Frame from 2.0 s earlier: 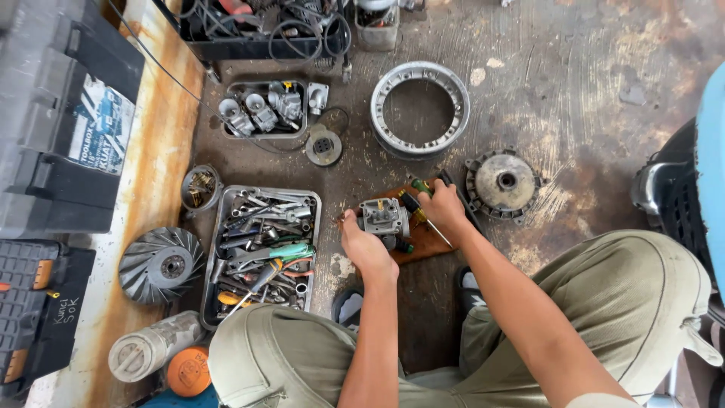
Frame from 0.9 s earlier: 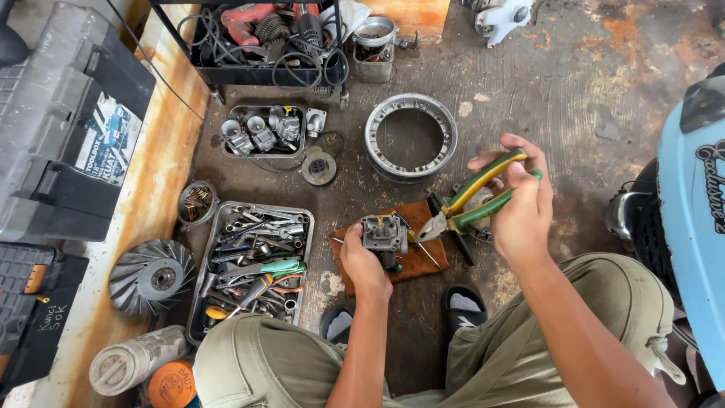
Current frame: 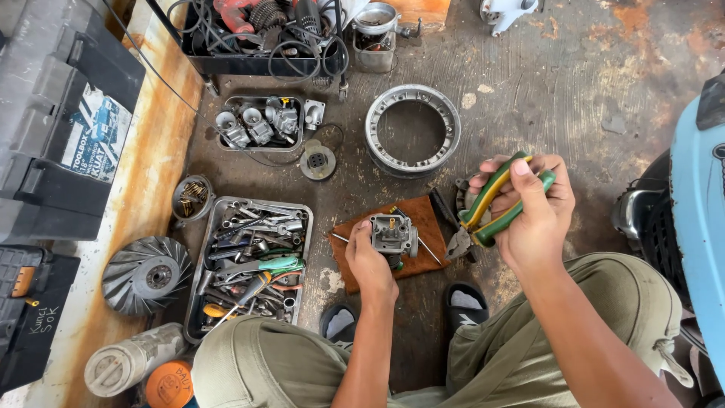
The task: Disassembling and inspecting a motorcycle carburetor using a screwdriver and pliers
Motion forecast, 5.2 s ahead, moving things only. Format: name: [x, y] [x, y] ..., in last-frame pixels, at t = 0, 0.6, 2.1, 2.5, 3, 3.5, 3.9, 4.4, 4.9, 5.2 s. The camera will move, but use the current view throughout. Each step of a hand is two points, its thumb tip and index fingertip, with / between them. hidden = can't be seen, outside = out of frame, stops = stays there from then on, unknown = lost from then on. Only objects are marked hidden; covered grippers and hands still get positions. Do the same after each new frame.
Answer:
silver metal carburetor body: [393, 235] [394, 235] [393, 235] [391, 235] [382, 233] [369, 233] [368, 232] [358, 226] [320, 189] [320, 196]
green and yellow pliers: [496, 205] [493, 207] [492, 208] [490, 209] [455, 211] [464, 143] [435, 188] [430, 196] [412, 242] [401, 248]
left hand: [364, 220]/[370, 218] [364, 221]/[372, 217] [364, 224]/[374, 219] [363, 224]/[372, 218] [352, 223]/[360, 217] [339, 224]/[344, 218] [337, 224]/[340, 218] [322, 211]/[342, 211] [319, 169]/[327, 165] [318, 172]/[323, 174]
right hand: [522, 165]/[530, 174] [530, 162]/[523, 185] [516, 166]/[518, 181] [500, 172]/[527, 152] [436, 202]/[458, 180] [514, 138]/[511, 154] [441, 224]/[433, 194] [451, 217]/[457, 203] [436, 281]/[426, 270] [431, 282]/[407, 279]

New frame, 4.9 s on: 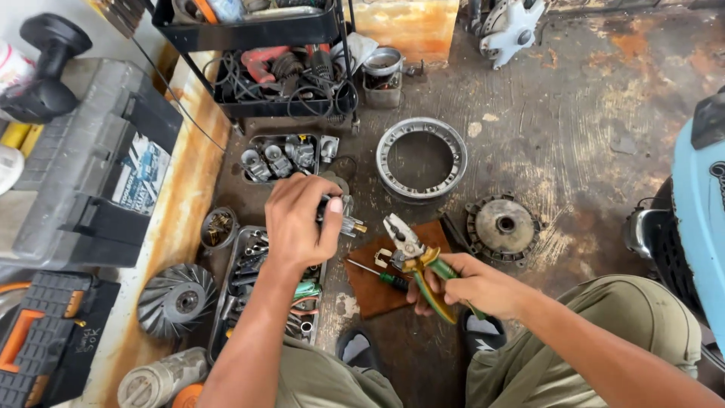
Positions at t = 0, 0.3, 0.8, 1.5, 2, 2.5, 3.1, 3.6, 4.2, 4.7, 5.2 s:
silver metal carburetor body: [336, 215] [336, 221] [340, 218] [348, 219] [342, 203] [344, 203] [343, 210] [349, 204] [360, 214] [386, 219] [383, 218]
green and yellow pliers: [424, 263] [414, 269] [408, 264] [411, 266] [410, 265] [406, 261] [404, 265] [405, 256] [446, 218] [443, 215] [441, 215]
left hand: [335, 198]/[342, 195] [334, 200]/[339, 203] [345, 205]/[344, 208] [355, 209]/[353, 209] [316, 184]/[323, 153] [322, 178]/[333, 174] [320, 185]/[330, 178] [329, 181]/[332, 182] [333, 190]/[341, 193] [365, 196]/[367, 200] [357, 194]/[362, 205]
right hand: [448, 299]/[437, 288] [443, 301]/[421, 298] [441, 302]/[415, 300] [441, 298]/[421, 299] [432, 298]/[422, 297] [425, 293]/[412, 286] [405, 294]/[400, 283] [414, 275]/[405, 265] [418, 240]/[419, 231] [415, 238]/[412, 230] [414, 251]/[418, 230]

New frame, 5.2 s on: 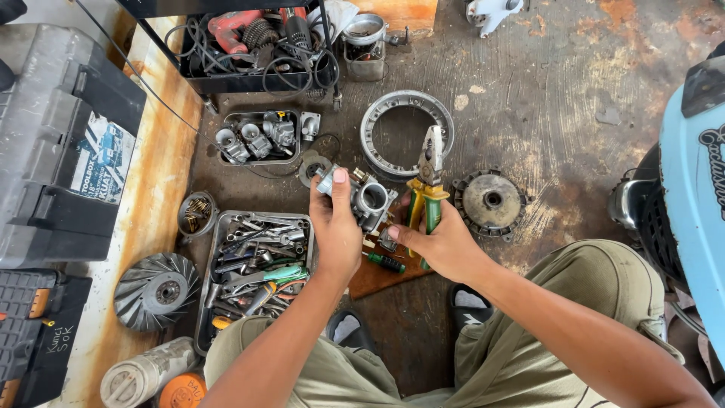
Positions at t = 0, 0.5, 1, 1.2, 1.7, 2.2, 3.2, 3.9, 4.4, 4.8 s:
left hand: [337, 171]/[343, 182] [346, 175]/[352, 184] [346, 175]/[351, 186] [352, 173]/[354, 186] [352, 176]/[358, 186] [350, 174]/[357, 184] [352, 174]/[357, 185] [349, 175]/[358, 186] [348, 173]/[352, 185] [343, 174]/[350, 183]
right hand: [399, 229]/[403, 207] [403, 231]/[404, 213] stops

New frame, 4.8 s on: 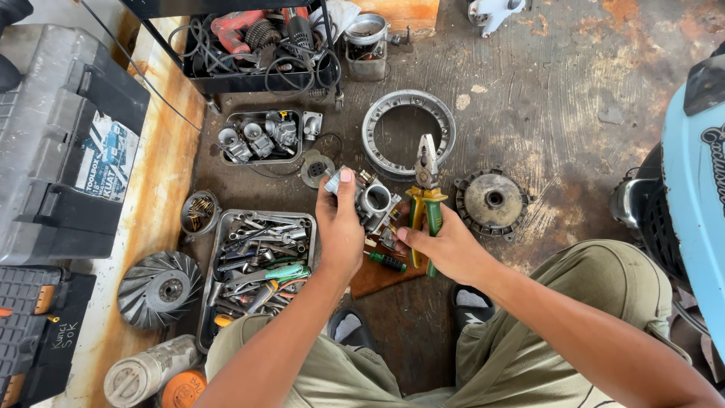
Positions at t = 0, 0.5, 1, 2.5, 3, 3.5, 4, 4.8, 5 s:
silver metal carburetor body: [370, 198] [373, 201] [361, 191] [350, 192] [352, 194] [338, 199] [360, 199] [371, 209] [381, 219]
green and yellow pliers: [426, 196] [426, 196] [426, 193] [421, 171] [430, 174] [422, 214] [460, 244] stops
left hand: [344, 172]/[351, 181] [348, 173]/[355, 179] [334, 165]/[343, 176] [326, 157]/[317, 160] [306, 160]/[349, 165] [296, 167]/[346, 179] [322, 168]/[363, 175] [325, 176]/[358, 156] [338, 179]/[372, 163]
right hand: [402, 233]/[400, 214] [400, 236]/[400, 212] [401, 236]/[402, 209] [418, 188]/[415, 175] [421, 196]/[435, 184] [421, 232]/[432, 219] [413, 159]/[405, 148] [398, 265]/[396, 195] [398, 271]/[403, 196]

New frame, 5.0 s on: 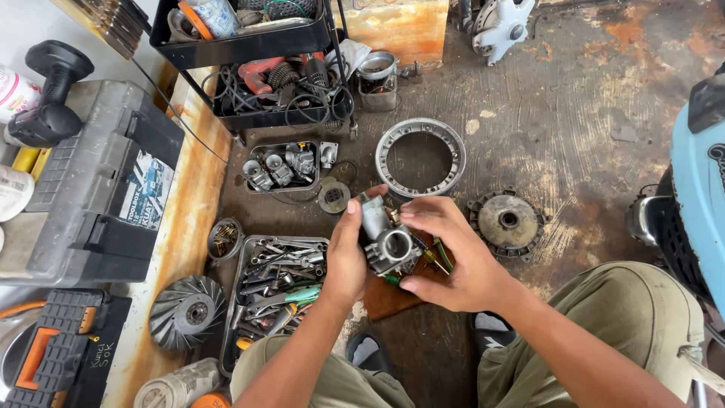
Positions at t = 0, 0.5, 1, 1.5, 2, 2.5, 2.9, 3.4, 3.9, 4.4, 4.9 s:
silver metal carburetor body: [386, 238] [419, 216] [412, 232] [415, 239] [413, 239] [413, 238] [414, 237] [417, 236] [416, 235] [428, 226] [407, 230]
left hand: [346, 202]/[379, 187] [402, 236]/[382, 185] [400, 242]/[379, 210] [402, 250]/[393, 218] [398, 247]/[392, 218] [400, 246]/[392, 223] [399, 250]/[393, 224] [400, 249]/[393, 220] [402, 247]/[393, 219] [394, 225]/[391, 197] [365, 208]/[385, 206]
right hand: [402, 286]/[403, 215] [455, 204]/[427, 187] [434, 206]/[421, 203] [430, 210]/[428, 217] [427, 210]/[427, 218] [428, 206]/[427, 220] [429, 205]/[428, 219] [430, 204]/[429, 215] [431, 204]/[430, 211] [456, 181]/[426, 191] [421, 275]/[411, 188]

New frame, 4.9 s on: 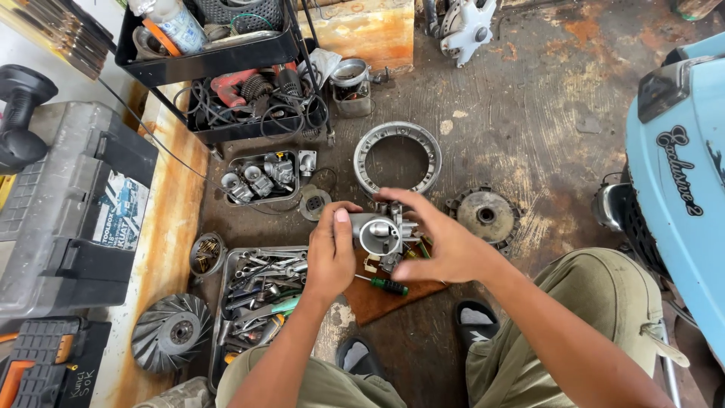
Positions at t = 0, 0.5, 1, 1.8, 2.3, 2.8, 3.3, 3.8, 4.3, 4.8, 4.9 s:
silver metal carburetor body: [382, 233] [382, 233] [386, 226] [387, 235] [392, 220] [396, 237] [379, 228] [389, 239] [406, 249] stops
left hand: [339, 215]/[359, 211] [336, 214]/[361, 206] [365, 240]/[362, 192] [336, 218]/[358, 219] [344, 221]/[367, 218] [358, 219]/[382, 236] [368, 217]/[384, 207] [399, 246]/[380, 224] [420, 265]/[391, 234] [415, 251]/[394, 232] [414, 245]/[395, 229]
right hand: [395, 278]/[382, 192] [396, 255]/[385, 196] [404, 250]/[392, 192] [397, 262]/[393, 204] [395, 252]/[400, 196] [390, 260]/[400, 210] [371, 261]/[391, 215] [425, 204]/[410, 188] [407, 222]/[402, 193] [398, 223]/[399, 210] [399, 223]/[404, 206]

